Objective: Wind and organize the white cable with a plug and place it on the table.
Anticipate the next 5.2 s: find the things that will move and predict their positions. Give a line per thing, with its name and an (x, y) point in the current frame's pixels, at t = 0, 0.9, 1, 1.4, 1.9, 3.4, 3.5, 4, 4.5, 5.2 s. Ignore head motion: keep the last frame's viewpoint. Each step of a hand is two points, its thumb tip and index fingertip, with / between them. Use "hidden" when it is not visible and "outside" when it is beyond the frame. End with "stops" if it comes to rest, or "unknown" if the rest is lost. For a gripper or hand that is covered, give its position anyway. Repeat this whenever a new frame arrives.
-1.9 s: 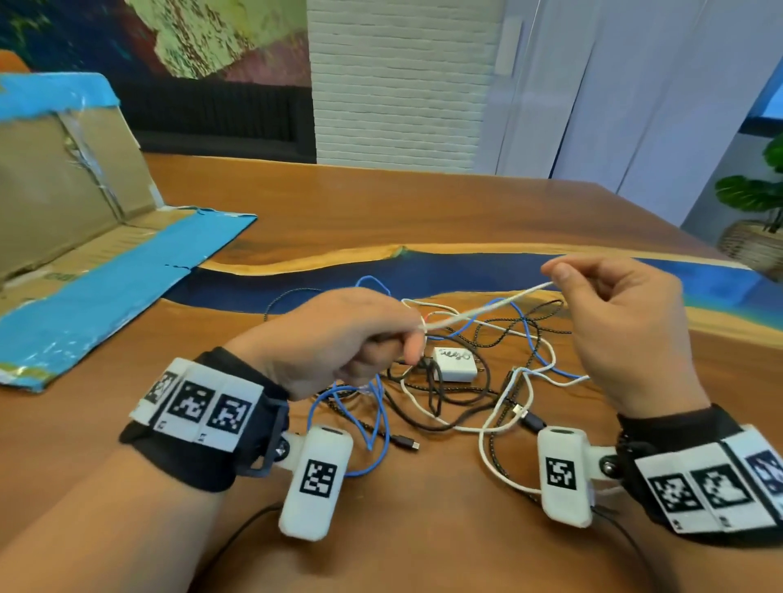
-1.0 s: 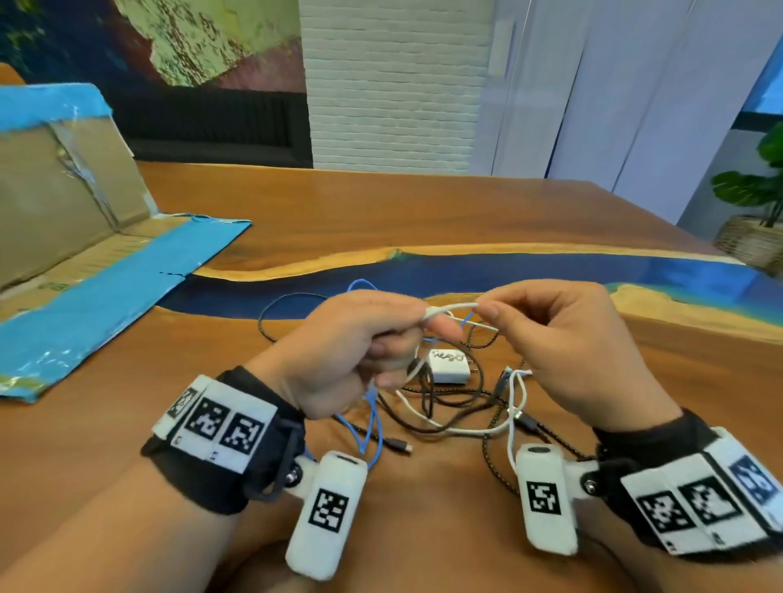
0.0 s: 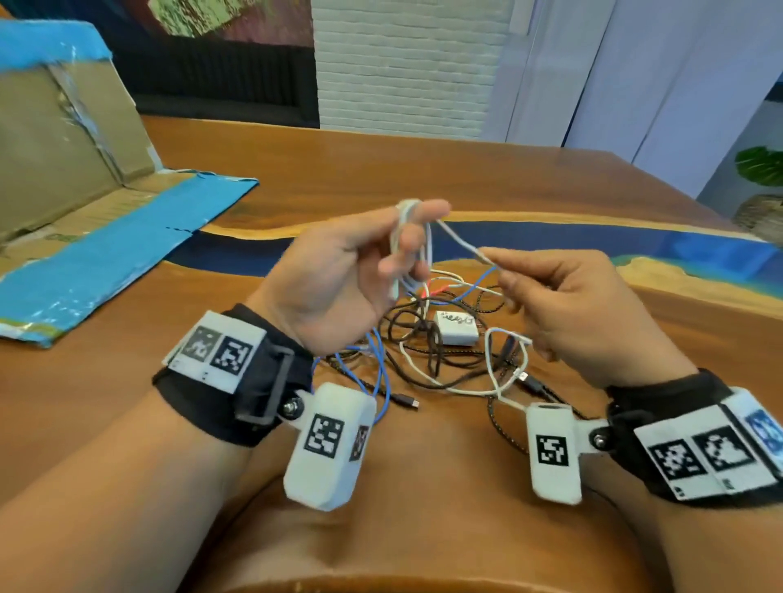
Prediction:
white USB cable: (418, 242) (421, 233) (409, 230) (442, 278) (464, 307) (442, 284) (437, 286) (446, 272) (452, 269) (458, 267)
left hand: (402, 215)/(451, 219) (398, 205)/(456, 205) (395, 204)/(439, 193) (452, 287)/(477, 301) (457, 258)/(455, 310) (422, 241)/(431, 284) (417, 240)/(425, 284) (417, 222)/(432, 259) (427, 233)/(444, 275) (437, 239)/(447, 282)
right hand: (500, 274)/(476, 256) (497, 270)/(473, 257) (472, 291)/(445, 274) (453, 314)/(451, 331) (466, 281)/(463, 271) (457, 291)/(456, 271) (471, 277)/(460, 257) (459, 286)/(449, 278) (458, 280)/(444, 272) (458, 288)/(467, 256)

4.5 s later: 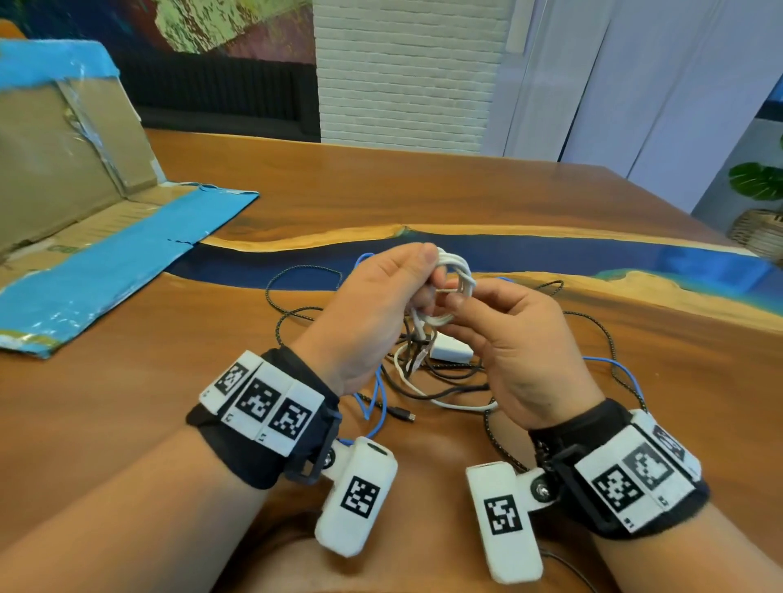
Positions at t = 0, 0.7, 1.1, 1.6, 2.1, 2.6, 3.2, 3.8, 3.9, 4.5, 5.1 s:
white USB cable: (448, 284) (454, 282) (451, 279) (443, 249) (444, 245) (471, 258) (455, 247) (456, 262) (456, 263) (450, 271) (455, 268)
left hand: (423, 249)/(440, 290) (433, 254)/(443, 297) (432, 256)/(442, 297) (406, 227)/(425, 263) (404, 225)/(425, 260) (441, 240)/(455, 281) (412, 232)/(437, 264) (423, 261)/(423, 261) (421, 266)/(434, 267) (444, 278)/(449, 291) (443, 283)/(431, 263)
right hand: (454, 294)/(440, 286) (454, 303)/(463, 271) (466, 289)/(469, 267) (456, 300)/(446, 298) (481, 279)/(478, 291) (458, 295)/(454, 297) (470, 275)/(465, 265) (459, 296)/(454, 278) (464, 296)/(456, 277) (448, 304)/(453, 290) (452, 301)/(452, 285)

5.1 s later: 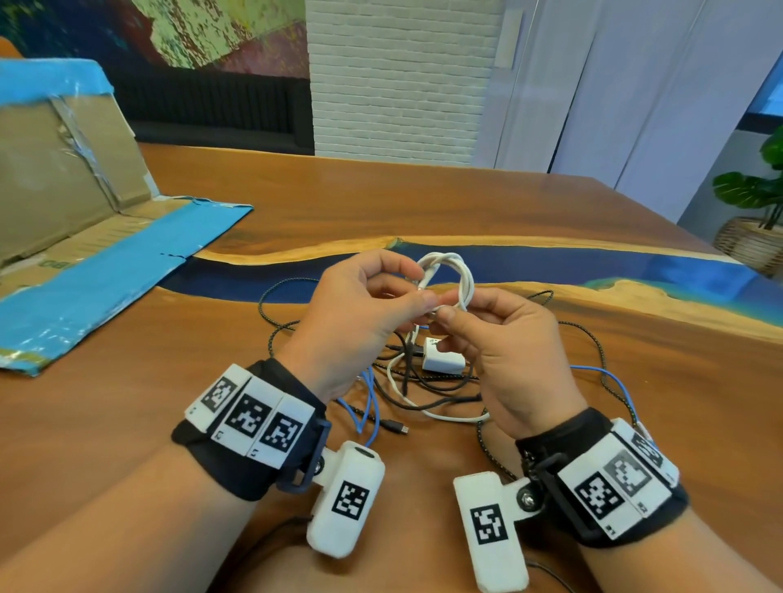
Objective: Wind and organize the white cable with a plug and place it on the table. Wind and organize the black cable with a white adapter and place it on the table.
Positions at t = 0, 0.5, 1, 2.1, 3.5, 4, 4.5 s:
white USB cable: (445, 281) (452, 273) (442, 285) (446, 283) hidden hidden outside
left hand: (433, 296)/(422, 276) (438, 289)/(431, 256) (430, 308)/(424, 300) (433, 291)/(438, 281) unknown
right hand: (442, 313)/(442, 298) (454, 305)/(449, 294) (445, 314)/(439, 303) (458, 304)/(450, 291) unknown

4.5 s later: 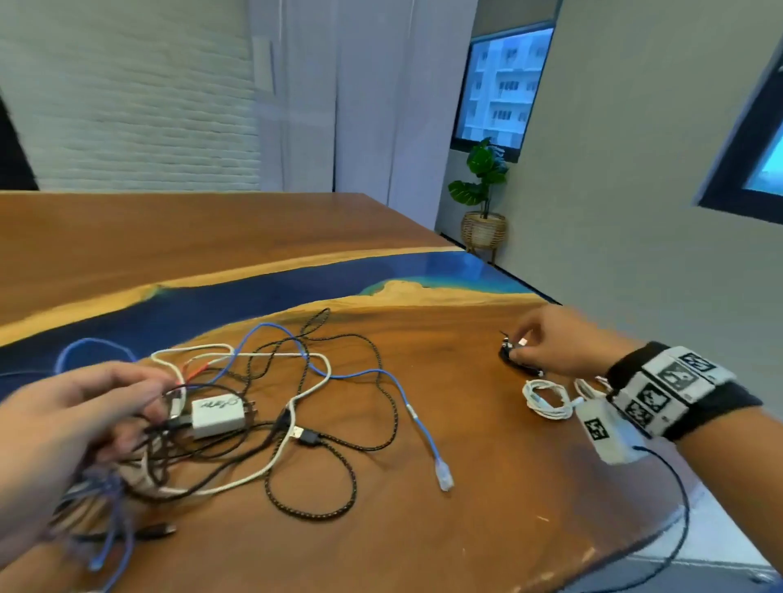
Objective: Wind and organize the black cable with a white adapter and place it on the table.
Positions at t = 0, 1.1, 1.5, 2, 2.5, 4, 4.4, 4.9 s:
black cable with white adapter: hidden (174, 412) (159, 406) (147, 392) (138, 309) (46, 404) (108, 429) (113, 418)

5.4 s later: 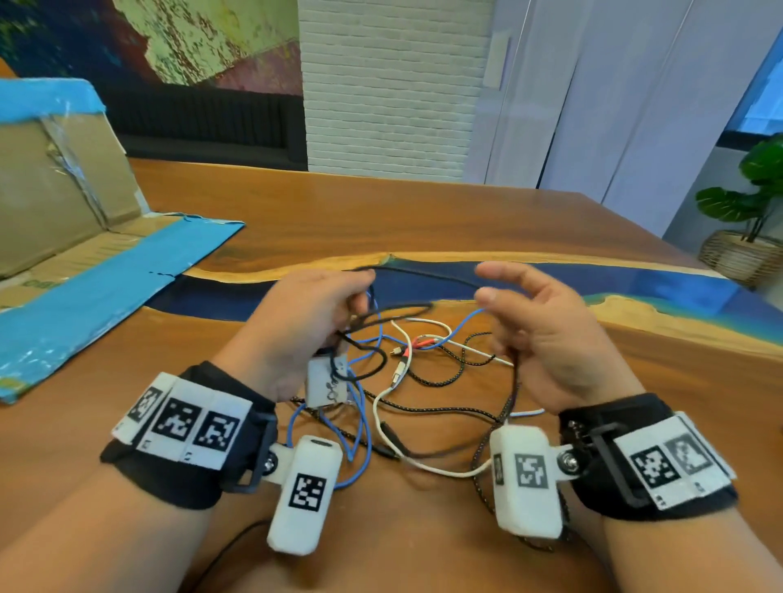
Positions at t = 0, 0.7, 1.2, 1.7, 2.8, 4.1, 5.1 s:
black cable with white adapter: (349, 348) (374, 364) (386, 371) (360, 340) (372, 371) (361, 378) (363, 331)
left hand: (369, 274)/(364, 308) (394, 282)/(421, 286) (417, 293)/(458, 282) (354, 241)/(367, 220) (384, 259)/(415, 310) (388, 275)/(420, 319) (339, 241)/(376, 229)
right hand: (476, 297)/(478, 272) (407, 341)/(401, 306) (432, 312)/(421, 296) (509, 265)/(506, 275) (437, 332)/(416, 294) (495, 320)/(473, 272) (432, 335)/(398, 320)

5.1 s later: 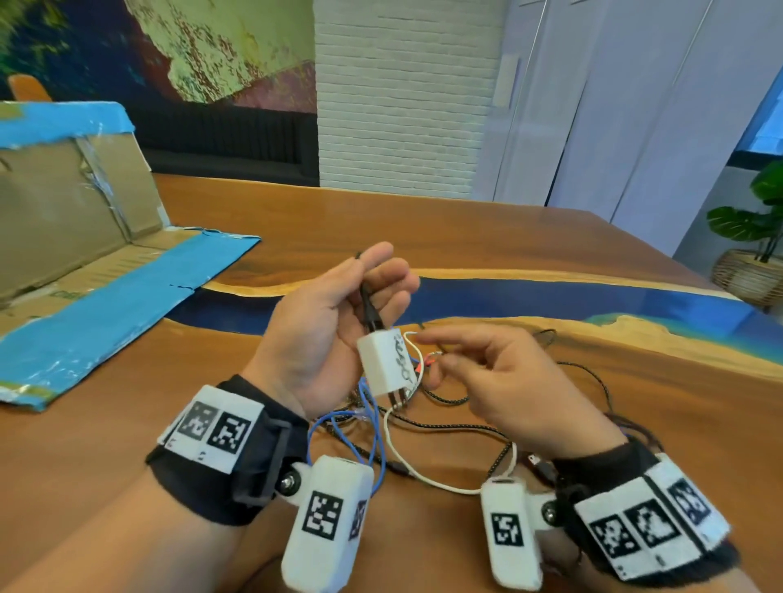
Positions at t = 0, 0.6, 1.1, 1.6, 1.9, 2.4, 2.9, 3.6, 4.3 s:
black cable with white adapter: (382, 348) (380, 401) (387, 402) (399, 364) (397, 386) (403, 349) (399, 398) (423, 390) (412, 377)
left hand: (361, 262)/(396, 251) (423, 317)/(449, 359) (427, 344)/(452, 359) (398, 287)/(440, 285) (418, 319)/(448, 339) (393, 281)/(435, 274) (442, 331)/(457, 388) (427, 310)/(427, 352) (429, 320)/(425, 360)
right hand: (448, 354)/(416, 339) (477, 319)/(465, 316) (437, 364)/(440, 397) (442, 359)/(413, 360) (428, 366)/(432, 405) (454, 347)/(426, 336) (468, 354)/(447, 348) (449, 336)/(431, 337) (438, 348)/(451, 318)

